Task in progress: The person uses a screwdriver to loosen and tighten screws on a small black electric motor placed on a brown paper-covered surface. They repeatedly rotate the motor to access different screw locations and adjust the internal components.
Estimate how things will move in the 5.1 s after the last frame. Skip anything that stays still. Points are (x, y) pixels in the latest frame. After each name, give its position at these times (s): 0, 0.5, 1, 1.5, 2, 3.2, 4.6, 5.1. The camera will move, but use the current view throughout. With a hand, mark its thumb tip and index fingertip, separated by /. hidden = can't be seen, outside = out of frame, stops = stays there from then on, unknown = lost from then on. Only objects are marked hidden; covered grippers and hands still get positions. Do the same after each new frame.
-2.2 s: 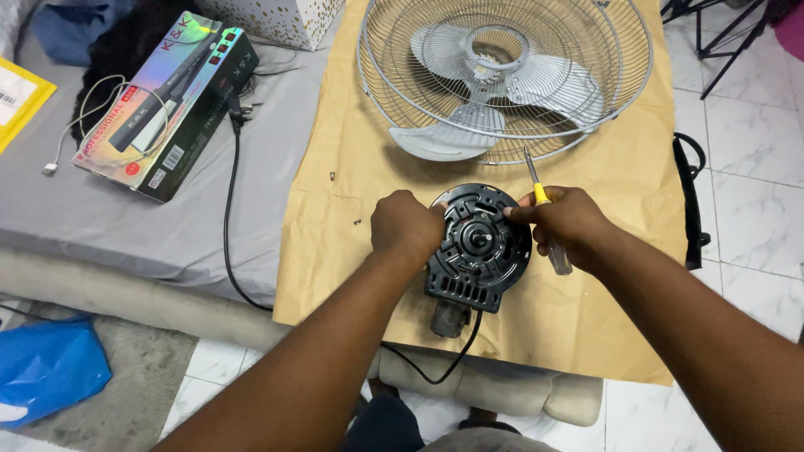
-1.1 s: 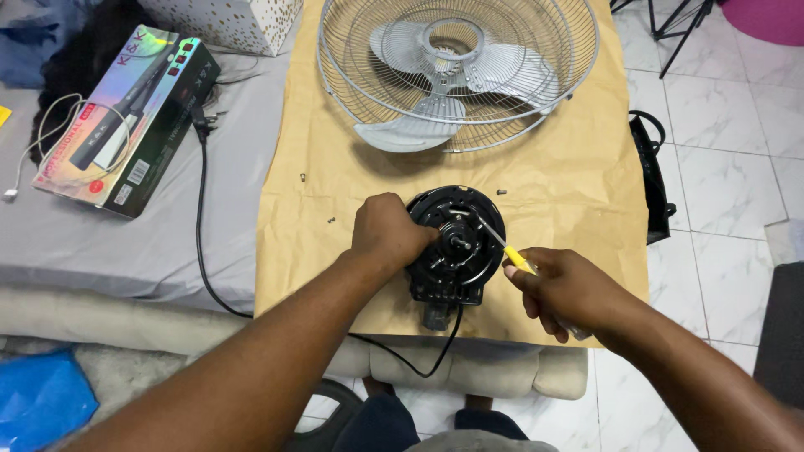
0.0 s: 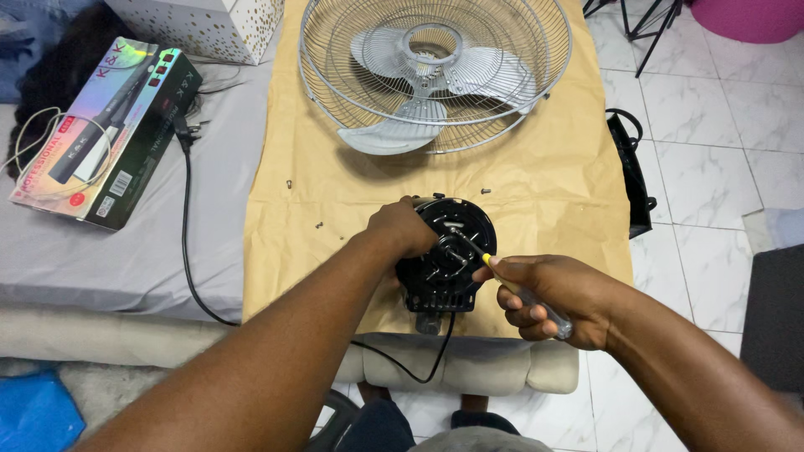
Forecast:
yellow and clear screwdriver: (502, 272) (502, 273) (502, 274) (501, 255) (491, 230) (506, 253) (499, 246) (491, 247)
left hand: (435, 244)/(413, 208) (436, 245)/(414, 208) (436, 245)/(415, 202) (441, 240)/(423, 211) (440, 239)/(420, 209) (446, 251)/(427, 196) (449, 251)/(427, 195) (450, 248)/(434, 192)
right hand: (497, 261)/(481, 284) (491, 260)/(479, 284) (491, 260)/(481, 286) (489, 262)/(490, 276) (521, 249)/(523, 249) (489, 242)/(488, 268) (486, 232)/(484, 249) (477, 248)/(505, 277)

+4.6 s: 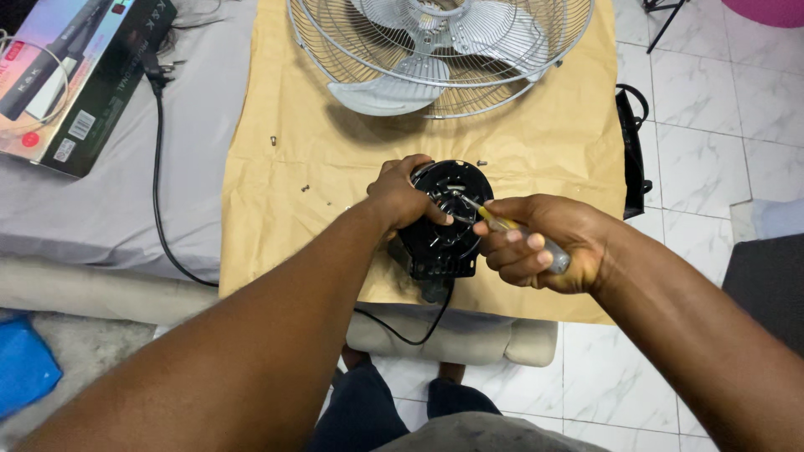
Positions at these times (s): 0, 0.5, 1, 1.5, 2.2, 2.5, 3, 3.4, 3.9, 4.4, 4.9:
yellow and clear screwdriver: (502, 225) (492, 225) (497, 204) (513, 222) (507, 233) (500, 230) (499, 228) (501, 221) (495, 213) (496, 190) (519, 203)
right hand: (489, 209)/(487, 227) (477, 224)/(504, 258) (522, 217)/(521, 210) (506, 207)/(502, 229) (503, 214)/(493, 244) (497, 216)/(489, 236) (498, 214)/(489, 232) (490, 214)/(498, 228) (488, 204)/(518, 232) (497, 203)/(527, 196) (515, 204)/(518, 221)

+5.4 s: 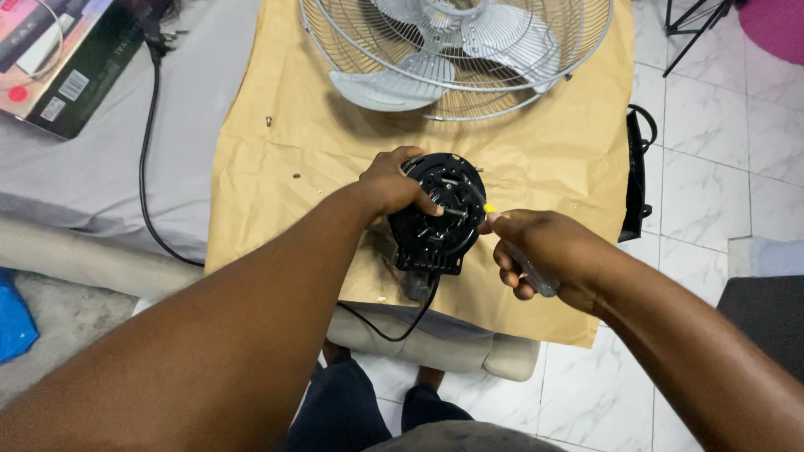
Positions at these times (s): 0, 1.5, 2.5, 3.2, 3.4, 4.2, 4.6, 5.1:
black electric fan motor: (437, 212) (425, 193) (442, 207) stops
yellow and clear screwdriver: (504, 230) (480, 173) (385, 250) (471, 101) (468, 138) (502, 141) (470, 175) (479, 181)
left hand: (432, 214)/(420, 153) (406, 188)/(361, 207) (191, 139)/(188, 134) (390, 89)/(390, 126) (391, 137)/(395, 161) outside outside/(323, 24) outside/(346, 7)
right hand: (493, 217)/(484, 239) (473, 178)/(470, 175) (400, 260)/(409, 275) (478, 141)/(435, 88) (464, 177)/(437, 127) (515, 175)/(482, 156) (485, 208)/(459, 174) (492, 215)/(467, 176)

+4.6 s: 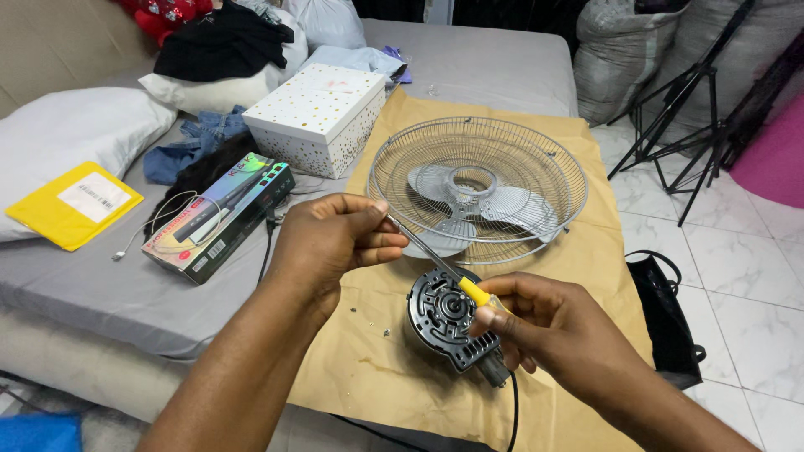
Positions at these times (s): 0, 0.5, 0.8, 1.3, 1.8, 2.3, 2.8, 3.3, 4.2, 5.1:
black electric fan motor: (454, 313) (454, 313) (454, 313) (454, 313) (465, 321) stops
yellow and clear screwdriver: (472, 290) (480, 295) (476, 282) (484, 285) (513, 316) (510, 331) (501, 321) (500, 324) (498, 319) (490, 294)
left hand: (378, 204)/(386, 216) (378, 188)/(398, 207) (417, 200)/(431, 211) (428, 217)/(442, 222) (463, 320)/(411, 271) (472, 328)/(453, 284) (474, 331)/(449, 282) (473, 332)/(448, 285) (474, 330)/(447, 283) (471, 325)/(448, 286)
right hand: (482, 310)/(469, 292) (488, 314)/(475, 294) (481, 299)/(475, 291) (491, 289)/(476, 300) (507, 299)/(494, 313) (506, 315)/(497, 343) (503, 315)/(494, 327) (504, 317)/(493, 329) (500, 312)/(489, 323) (491, 301)/(516, 293)

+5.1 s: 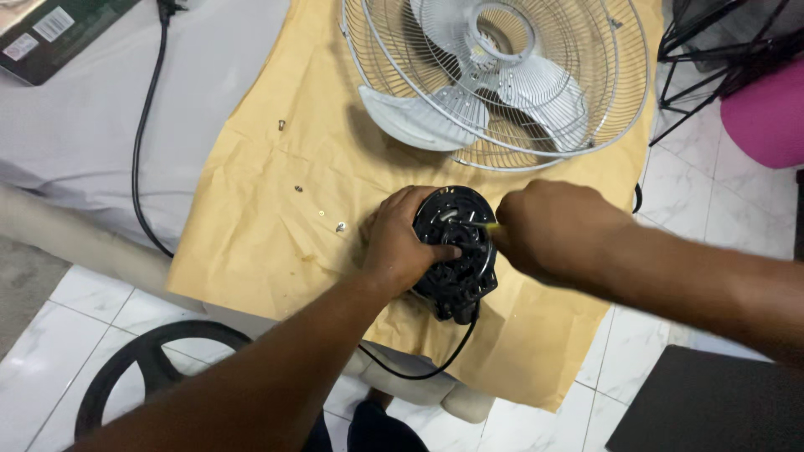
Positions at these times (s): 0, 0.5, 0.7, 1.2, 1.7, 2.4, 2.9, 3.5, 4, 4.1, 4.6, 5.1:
black electric fan motor: (454, 249) (456, 245) (458, 248) (456, 237) (457, 237) (459, 238) (458, 235) (463, 236) (453, 247) (463, 251) (435, 262) (446, 250)
yellow and clear screwdriver: (498, 227) (508, 216) (530, 250) (521, 236) (499, 208) (525, 226) (519, 216) (538, 233) (522, 256) (520, 250) (514, 227) (530, 289)
left hand: (456, 254)/(441, 193) (465, 259)/(449, 197) (463, 251)/(450, 188) (456, 248)/(441, 184) (461, 249)/(448, 188) (465, 246)/(452, 183) (463, 243)/(451, 180) (459, 242)/(452, 176) (437, 259)/(426, 205) (437, 249)/(425, 215) (422, 181)/(415, 185) (379, 235)/(394, 211)
right hand: (498, 241)/(530, 237) (523, 231)/(519, 229) (534, 241)/(522, 260) (515, 218)/(533, 257) (503, 225)/(539, 199) (525, 238)/(532, 234) (526, 218)/(527, 231) (548, 251)/(535, 220) (501, 267)/(505, 243) (499, 255)/(497, 239) (488, 246)/(505, 249) (509, 291)/(508, 289)

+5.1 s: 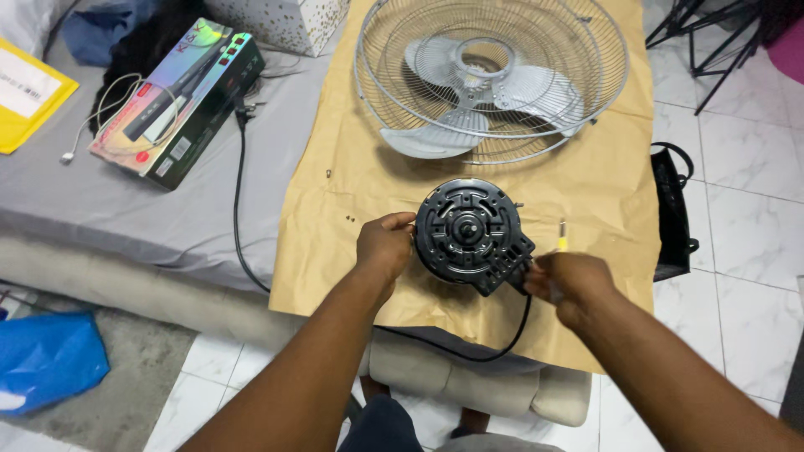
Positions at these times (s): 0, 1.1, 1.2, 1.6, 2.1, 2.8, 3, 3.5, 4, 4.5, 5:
black electric fan motor: (470, 235) (457, 230) (458, 227) (462, 227) (464, 231) (467, 242) (471, 258) (474, 268) (458, 251) (445, 258) (441, 264)
yellow and clear screwdriver: (563, 251) (533, 195) (535, 190) (541, 224) (542, 240) (550, 268) (560, 273) (548, 261) (544, 249) (557, 243) (531, 230)
left hand: (407, 234)/(416, 213) (428, 211)/(412, 225) (424, 205)/(415, 221) (436, 226)/(414, 237) (443, 241)/(403, 205) (447, 252)/(442, 194) (443, 242)/(442, 210) (450, 256)/(431, 226) (458, 255)/(420, 197) (429, 261)/(409, 210) (419, 271)/(402, 216)
right hand: (542, 258)/(542, 258) (517, 197)/(510, 199) (518, 188)/(512, 189) (525, 230)/(517, 219) (521, 248)/(515, 231) (537, 283)/(524, 262) (541, 282)/(536, 264) (526, 274)/(521, 261) (524, 260)/(521, 247) (542, 248)/(544, 237) (507, 239)/(513, 229)

